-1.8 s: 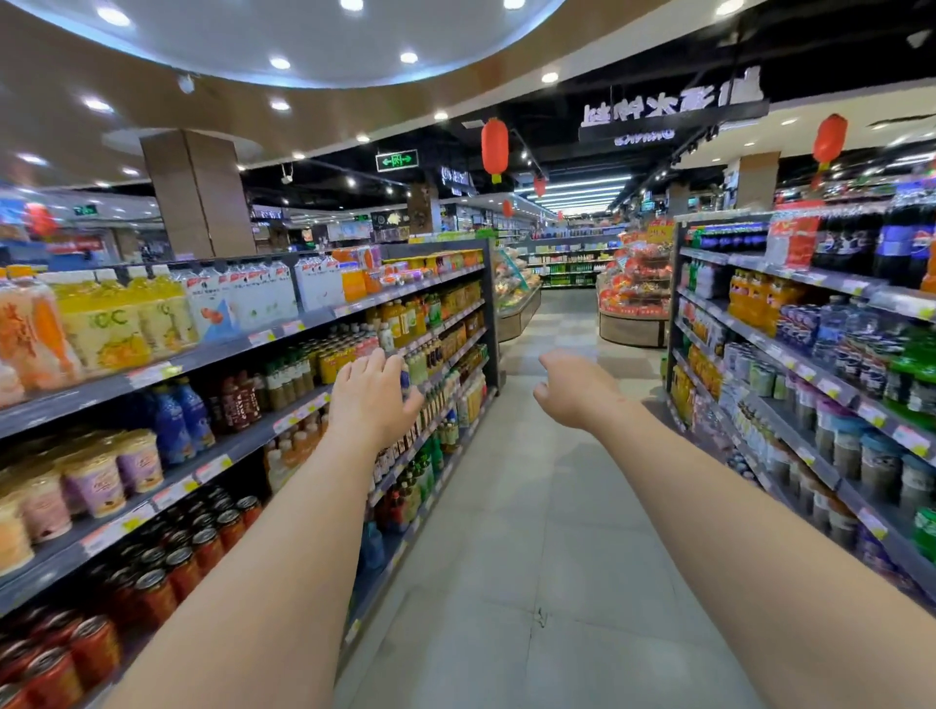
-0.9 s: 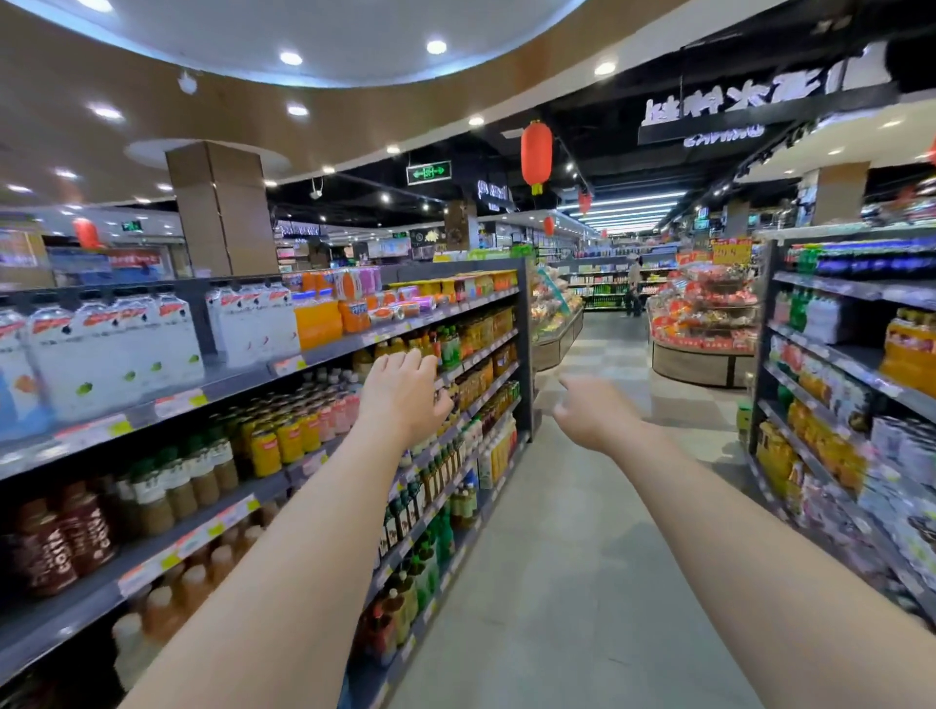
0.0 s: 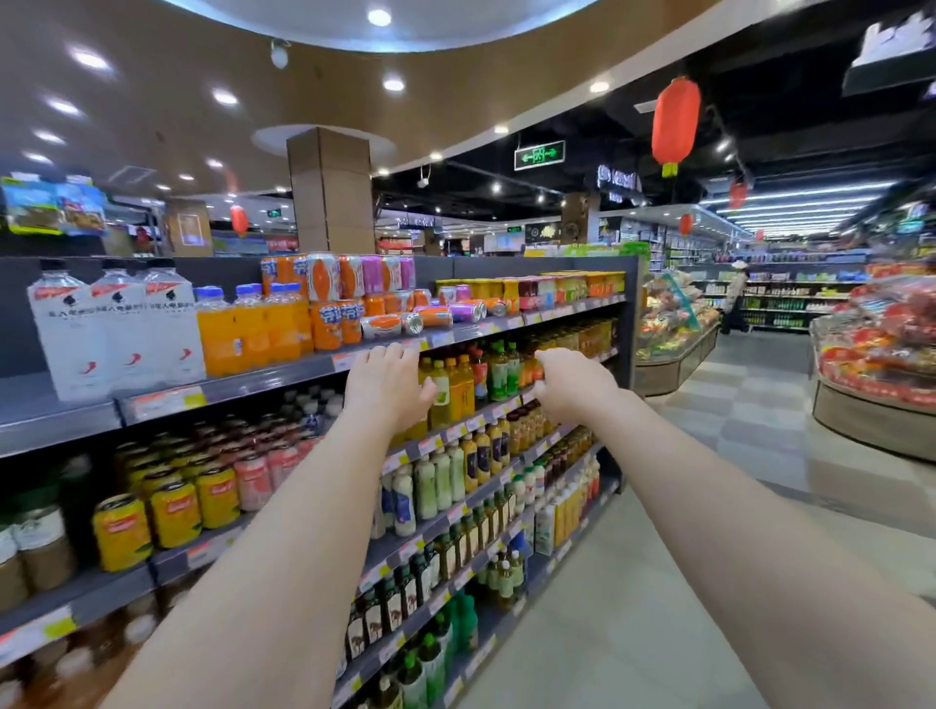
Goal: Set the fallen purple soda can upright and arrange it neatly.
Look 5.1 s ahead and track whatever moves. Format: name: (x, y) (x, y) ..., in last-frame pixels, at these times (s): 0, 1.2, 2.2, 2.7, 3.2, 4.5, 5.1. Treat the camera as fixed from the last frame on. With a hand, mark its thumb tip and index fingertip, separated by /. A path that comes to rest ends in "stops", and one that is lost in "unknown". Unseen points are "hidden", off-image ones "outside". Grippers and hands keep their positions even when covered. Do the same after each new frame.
left hand: (430, 377)/(411, 354) (492, 327)/(477, 319) (436, 313)/(423, 300) (430, 310)/(423, 299) (429, 308)/(421, 307) (432, 308)/(413, 316) (439, 308)/(418, 301)
right hand: (540, 379)/(539, 354) (535, 321)/(531, 311) (459, 312)/(463, 310) (455, 318)/(457, 314) (457, 308)/(460, 301) (444, 305)/(453, 315) (448, 310)/(449, 307)

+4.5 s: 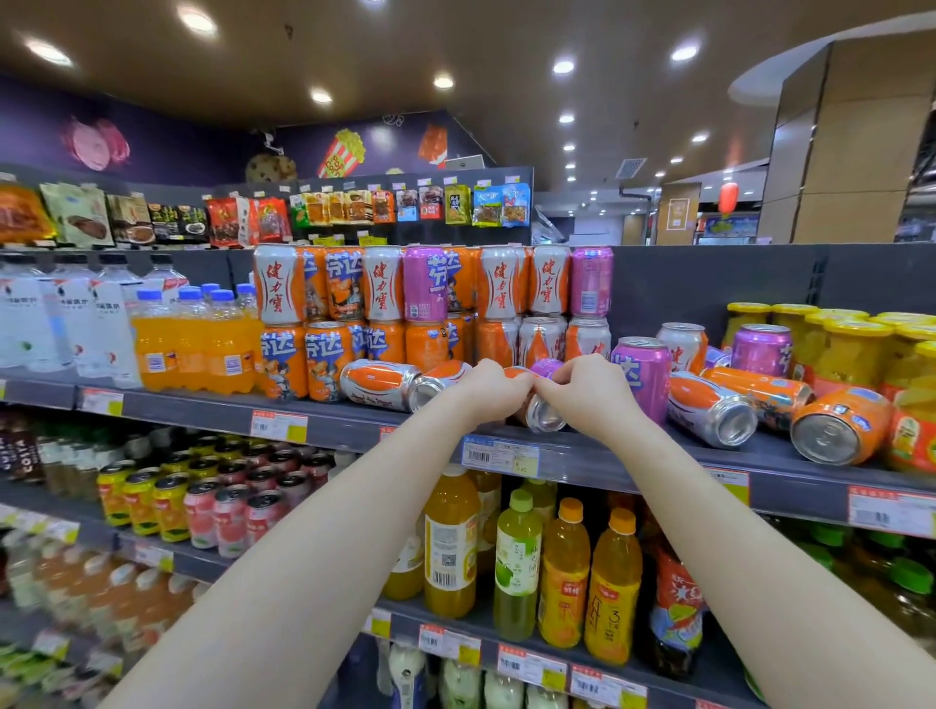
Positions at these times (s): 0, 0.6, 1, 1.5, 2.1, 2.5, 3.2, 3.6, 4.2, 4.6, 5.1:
orange and white Jianlibao can: (529, 401) (518, 374) (512, 375) (511, 376) (501, 374) (495, 372) stops
purple Fanta can: (548, 373) (548, 373) (548, 373) (554, 379) (551, 381) (546, 372) (542, 380) (541, 378) (540, 352) (531, 357) (546, 347)
left hand: (525, 372)/(496, 377) (530, 377)/(496, 350) (521, 398)/(487, 320) (525, 392)/(486, 321) (517, 381)/(494, 326) (509, 378)/(488, 324) (509, 379)/(486, 323) (521, 366)/(509, 312) (543, 348)/(527, 310) (537, 337)/(531, 282) (527, 338)/(511, 307)
right hand: (535, 373)/(558, 406) (517, 392)/(529, 384) (524, 401)/(540, 362) (558, 389)/(560, 350) (567, 393)/(576, 373) (537, 389)/(563, 375) (523, 391)/(560, 355) (525, 404)/(562, 348) (525, 386)/(566, 333) (525, 383)/(562, 342) (555, 371)/(600, 343)

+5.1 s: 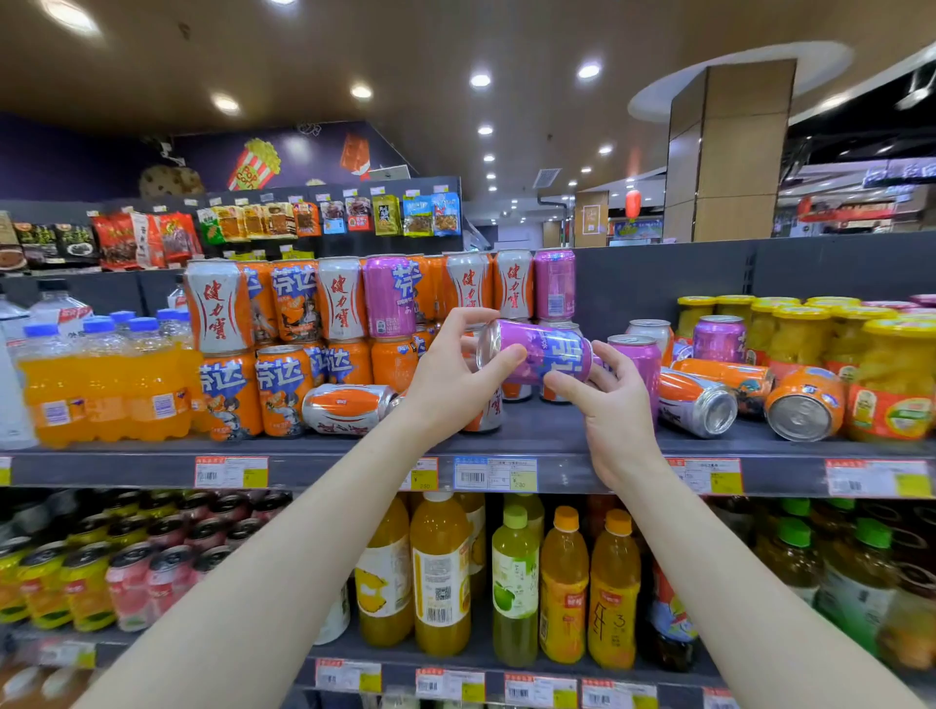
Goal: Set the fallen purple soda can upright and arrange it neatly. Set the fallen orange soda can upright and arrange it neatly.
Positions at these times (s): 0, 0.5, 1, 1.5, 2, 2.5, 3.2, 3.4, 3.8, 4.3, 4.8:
purple Fanta can: (537, 354) (535, 359) (529, 387) stops
orange and white Jianlibao can: (418, 413) (418, 413) (418, 413) (418, 413) (437, 408) (381, 408) (348, 389) (354, 389) (363, 388) (369, 393) (380, 394)
left hand: (521, 346)/(498, 314) (526, 379)/(490, 375) (540, 420)/(503, 403) (503, 408)/(485, 389) (381, 423)/(379, 402) (392, 411)/(397, 391) (383, 413)/(395, 409) (378, 398)/(383, 381) (384, 410)/(394, 382) (383, 427)/(397, 409) (367, 380)/(336, 375)
right hand: (548, 377)/(587, 345) (554, 366)/(554, 353) (541, 389)/(552, 352) (524, 398)/(557, 346) (438, 431)/(438, 404) (402, 385)/(443, 416) (392, 398)/(441, 386) (397, 418)/(432, 402) (397, 407)/(439, 397) (401, 412)/(446, 401) (407, 413)/(446, 397)

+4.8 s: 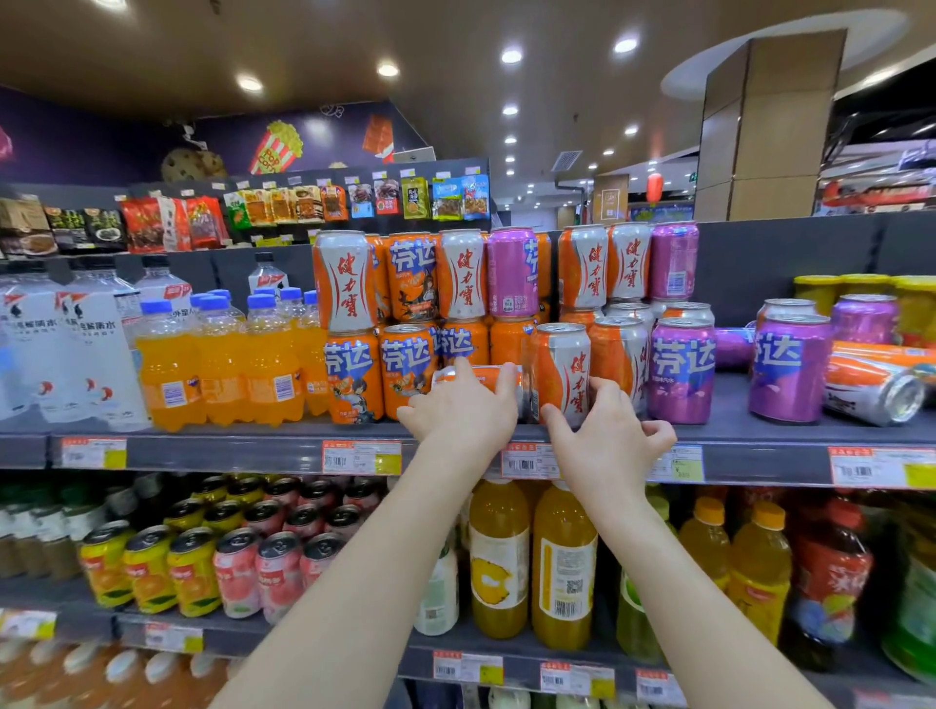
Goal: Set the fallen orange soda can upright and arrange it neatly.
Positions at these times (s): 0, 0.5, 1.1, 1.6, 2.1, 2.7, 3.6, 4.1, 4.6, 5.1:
purple Fanta can: (790, 367) (790, 367) (790, 367) (790, 367) (790, 367) (790, 367) (790, 367) (790, 367) (752, 358) (702, 353)
orange and white Jianlibao can: (560, 374) (559, 373) (561, 373) (568, 373) (565, 373) (561, 371) (537, 373) stops
orange and white Jianlibao can: (478, 389) (478, 386) (478, 384) (486, 369) (506, 372) (499, 371) (483, 373) stops
orange and white Jianlibao can: (872, 387) (872, 387) (872, 387) (872, 387) (872, 387) (872, 387) (872, 387) (877, 385) (835, 374) (867, 343)
left hand: (508, 361)/(459, 356) (522, 361)/(467, 366) (521, 363)/(463, 359) (534, 385)/(483, 346) (531, 400)/(508, 347) (516, 403)/(474, 325) (683, 379)/(659, 336) (844, 373)/(754, 332) (791, 377)/(727, 329) (852, 344)/(820, 355)
right hand: (553, 397)/(591, 380) (554, 398)/(587, 382) (556, 398)/(589, 383) (558, 398)/(593, 382) (555, 396)/(592, 374) (546, 396)/(587, 373) (711, 378)/(716, 365) (855, 355)/(890, 371) (818, 360)/(825, 371) (840, 357)/(842, 336)

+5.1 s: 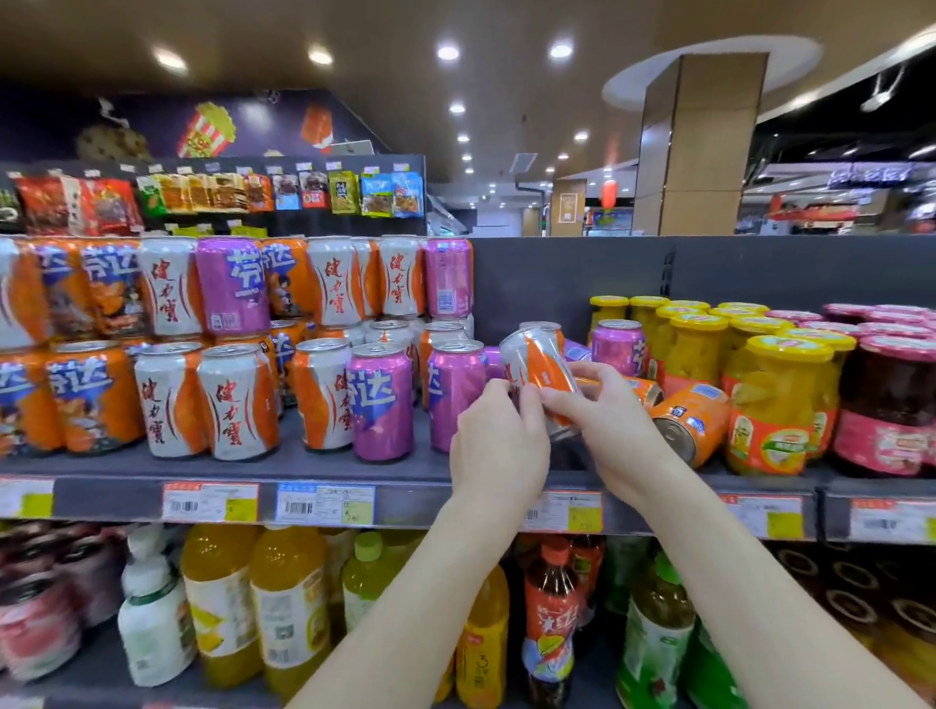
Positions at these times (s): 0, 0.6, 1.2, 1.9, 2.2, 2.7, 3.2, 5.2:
orange and white Jianlibao can: (541, 379) (517, 391) (470, 384) stops
orange Fanta can: (687, 424) (687, 424) (687, 424) (685, 422) (665, 404) (566, 408) (523, 406) (517, 402)
orange Fanta can: (641, 392) (641, 392) (641, 392) (641, 392) (641, 392) (641, 392) (583, 399) (606, 398)
left hand: (532, 379)/(522, 388) (524, 388)/(492, 360) (480, 394)/(453, 364) (713, 450)/(663, 393) (675, 415)/(647, 349) (597, 397)/(554, 348) (552, 393)/(494, 339) (591, 409)/(589, 377)
right hand: (535, 390)/(558, 367) (514, 416)/(534, 372) (486, 414)/(508, 363) (721, 450)/(709, 422) (676, 441)/(689, 382) (571, 419)/(583, 387) (555, 430)/(603, 389) (600, 397)/(619, 359)

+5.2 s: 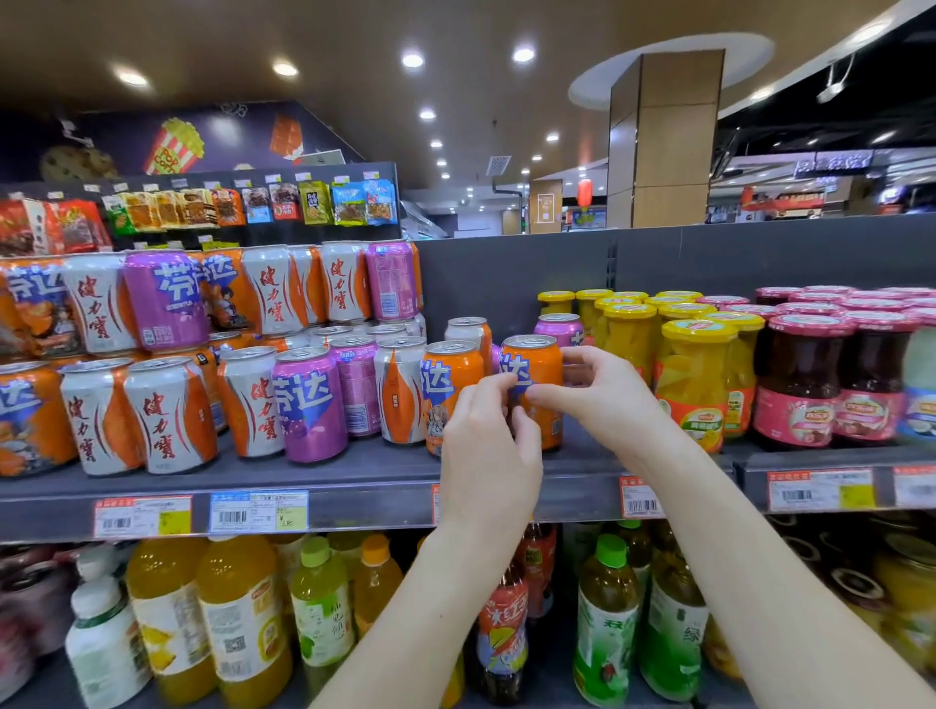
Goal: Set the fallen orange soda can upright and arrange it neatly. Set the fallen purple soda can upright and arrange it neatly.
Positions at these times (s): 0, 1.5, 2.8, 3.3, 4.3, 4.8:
orange Fanta can: (453, 395) (453, 395) (453, 395) (453, 395) (425, 410) (417, 401)
orange Fanta can: (531, 389) (459, 337) (435, 336) stops
purple Fanta can: (559, 336) (559, 336) (559, 336) (540, 363) (472, 391) (474, 392)
left hand: (515, 401)/(513, 369) (461, 306)/(464, 308) (450, 314)/(440, 316) (471, 310)/(469, 311) (447, 394)/(448, 343) (435, 389)/(441, 337)
right hand: (526, 388)/(544, 350) (459, 343)/(476, 325) (512, 314)/(501, 287) (527, 356)/(529, 318) (462, 383)/(449, 327) (463, 373)/(458, 321)

